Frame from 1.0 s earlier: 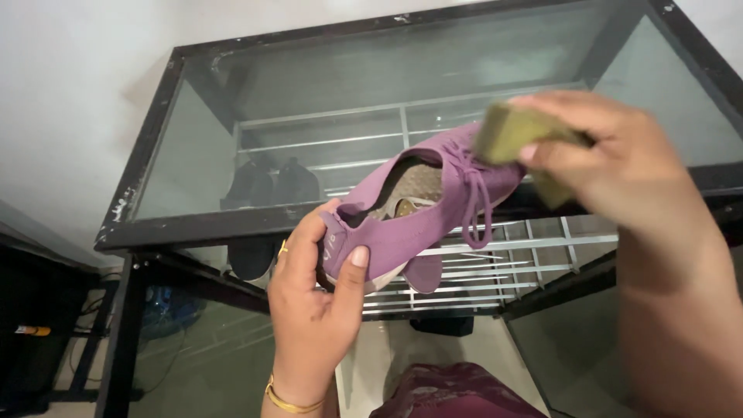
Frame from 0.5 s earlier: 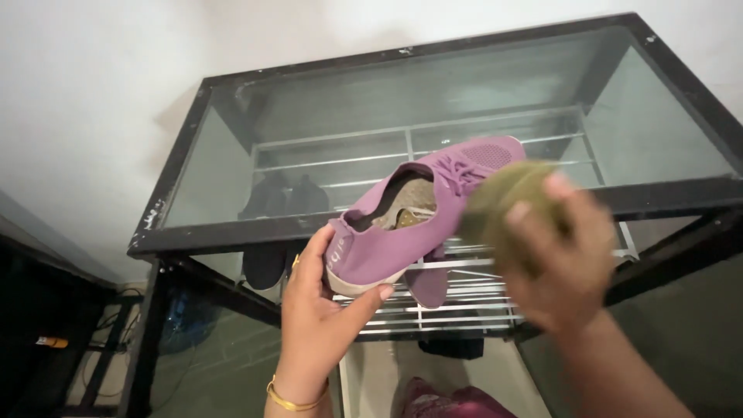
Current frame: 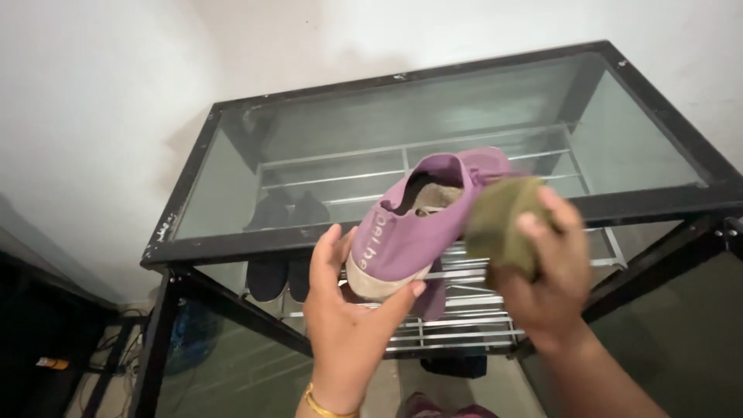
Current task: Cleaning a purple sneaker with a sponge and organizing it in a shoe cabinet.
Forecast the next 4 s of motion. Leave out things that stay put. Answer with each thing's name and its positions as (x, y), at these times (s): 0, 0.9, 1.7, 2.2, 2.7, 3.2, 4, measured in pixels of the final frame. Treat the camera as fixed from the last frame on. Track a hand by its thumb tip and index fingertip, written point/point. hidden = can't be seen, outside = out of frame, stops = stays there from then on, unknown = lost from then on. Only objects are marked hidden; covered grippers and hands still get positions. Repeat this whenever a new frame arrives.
purple sneaker: (424, 221) (465, 194) (494, 195) (484, 183) (486, 209) (480, 216) (466, 221)
olive green sponge: (505, 223) (525, 319) (536, 285) (511, 242) (555, 133) (516, 155) (515, 179)
left hand: (417, 284)/(336, 226) (442, 267)/(435, 248) (471, 286)/(472, 284) (466, 293)/(464, 297) (461, 287)/(459, 296) (452, 283)/(452, 294) (437, 285)/(438, 291)
right hand: (494, 262)/(513, 230) (550, 357)/(562, 312) (551, 321)/(563, 263) (524, 268)/(526, 223) (554, 155)/(554, 106) (540, 164)/(532, 120) (536, 190)/(522, 150)

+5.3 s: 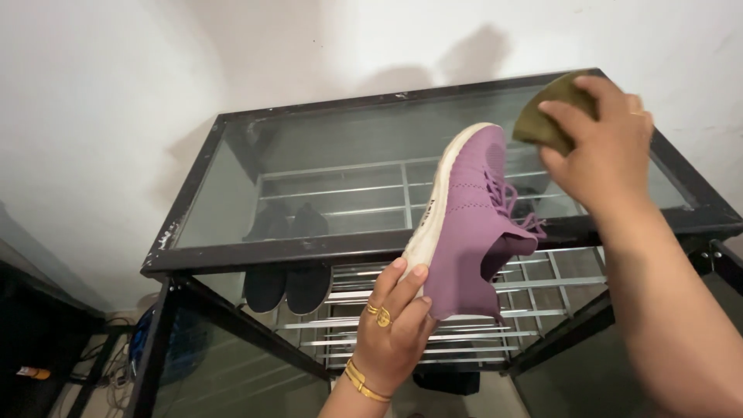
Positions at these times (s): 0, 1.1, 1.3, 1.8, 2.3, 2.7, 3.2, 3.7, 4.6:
purple sneaker: (467, 223) (463, 375) (465, 394) (469, 402) (478, 398) (488, 359) (466, 306) (456, 303) (457, 303)
olive green sponge: (554, 110) hidden hidden hidden hidden (487, 392) (460, 315) (468, 323) (482, 336)
left hand: (430, 304)/(423, 302) (402, 417)/(400, 346) outside/(436, 364) (433, 401)/(459, 359) (435, 386)/(457, 346) (453, 389)/(443, 353) (479, 389)/(466, 369) (483, 356)/(457, 341) (423, 336)/(409, 342)
right hand: (535, 152)/(541, 106) (601, 416)/(559, 383) outside outside outside (499, 385)/(506, 380) (470, 315)/(482, 320) (463, 288)/(467, 289) (475, 337)/(483, 321)

